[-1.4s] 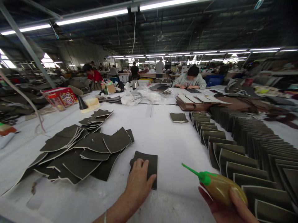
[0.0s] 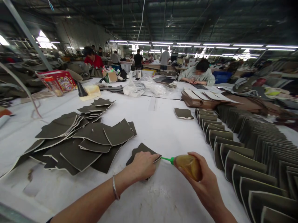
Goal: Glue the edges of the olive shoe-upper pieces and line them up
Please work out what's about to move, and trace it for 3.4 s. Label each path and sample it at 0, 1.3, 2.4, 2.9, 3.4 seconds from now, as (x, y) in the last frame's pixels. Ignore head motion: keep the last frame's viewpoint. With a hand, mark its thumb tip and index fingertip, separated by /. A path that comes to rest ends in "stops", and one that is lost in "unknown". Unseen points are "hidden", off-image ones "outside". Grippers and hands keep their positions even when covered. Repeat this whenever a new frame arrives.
glue squeeze bottle with green nozzle: (187, 166) (188, 171) (185, 182) (191, 171) (190, 178)
right hand: (182, 168)/(190, 156) (185, 172)/(188, 162) (184, 181)/(186, 171) (190, 170)/(193, 163) (189, 177)/(190, 171)

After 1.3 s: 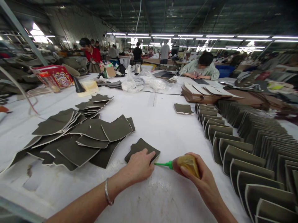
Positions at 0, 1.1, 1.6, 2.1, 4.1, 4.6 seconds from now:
glue squeeze bottle with green nozzle: (185, 165) (182, 176) (189, 165) (187, 172) hidden hidden
olive shoe-upper piece: (142, 154) (142, 155) (141, 155) (141, 155) (186, 109) (186, 109)
left hand: (151, 163)/(156, 153) (151, 164)/(156, 153) (150, 162)/(156, 153) (150, 163)/(156, 153) (184, 127)/(181, 123) (127, 143)/(130, 136)
right hand: (183, 166)/(186, 157) (181, 175)/(184, 165) (187, 164)/(190, 158) (186, 170)/(187, 165) unknown

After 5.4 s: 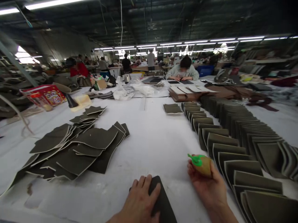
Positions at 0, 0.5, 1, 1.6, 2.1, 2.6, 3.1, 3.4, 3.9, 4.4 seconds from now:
glue squeeze bottle with green nozzle: (202, 165) (204, 164) (198, 166) (192, 168) (191, 169) (178, 169) (174, 167) (174, 169) (177, 166) (170, 183)
olive shoe-upper piece: (157, 199) (142, 182) (134, 167) (134, 166) (134, 166) (134, 168) stops
left hand: (158, 215)/(161, 184) (140, 164)/(140, 162) (144, 181)/(145, 167) (144, 179)/(144, 171) (146, 179)/(146, 168) (141, 171)/(150, 163) (142, 172)/(148, 167) (143, 173)/(148, 166) (143, 172)/(149, 162) (142, 173)/(148, 161)
right hand: (208, 161)/(200, 157) (211, 162)/(203, 158) (202, 162)/(195, 158) (195, 166)/(190, 158) (193, 167)/(189, 158) (175, 173)/(180, 158) (168, 168)/(175, 157) (169, 166)/(175, 157) (171, 167)/(177, 158) (169, 178)/(173, 169)

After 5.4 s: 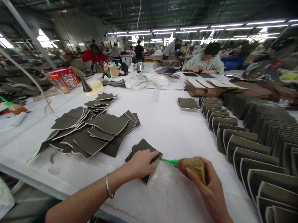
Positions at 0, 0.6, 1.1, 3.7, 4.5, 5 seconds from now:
glue squeeze bottle with green nozzle: (192, 169) (191, 172) (191, 174) hidden hidden (225, 169)
olive shoe-upper piece: (144, 158) (144, 158) (144, 158) (192, 104) stops
olive shoe-upper piece: (110, 123) (110, 123) (110, 123) (113, 124) (166, 145) (164, 149)
left hand: (153, 163)/(159, 153) (154, 163)/(159, 154) (154, 163)/(159, 153) (134, 126)/(135, 123) (171, 167)/(165, 163) (166, 163)/(166, 158)

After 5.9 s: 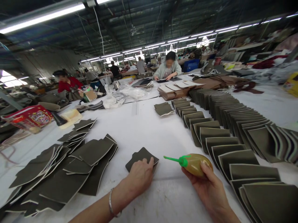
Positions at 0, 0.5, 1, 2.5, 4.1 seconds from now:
glue squeeze bottle with green nozzle: (197, 165) (186, 169) (178, 168) (177, 183) (182, 166)
olive shoe-upper piece: (142, 162) (139, 168) stops
right hand: (202, 162)/(197, 157) (182, 173)/(188, 157) (172, 170)/(177, 156) (175, 180)/(177, 168) (181, 167)/(185, 158)

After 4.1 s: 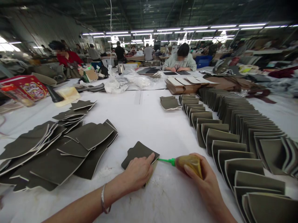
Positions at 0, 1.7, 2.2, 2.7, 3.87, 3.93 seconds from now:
glue squeeze bottle with green nozzle: (188, 165) hidden hidden (214, 174) (210, 178) (210, 178)
olive shoe-upper piece: (140, 159) (176, 111) stops
olive shoe-upper piece: (94, 134) (94, 134) (93, 136) (148, 174) (140, 166) (140, 166)
left hand: (151, 165)/(154, 155) (175, 117)/(174, 119) (108, 139)/(108, 136) (155, 194)/(156, 191) (146, 183)/(149, 168) (147, 185)/(150, 170)

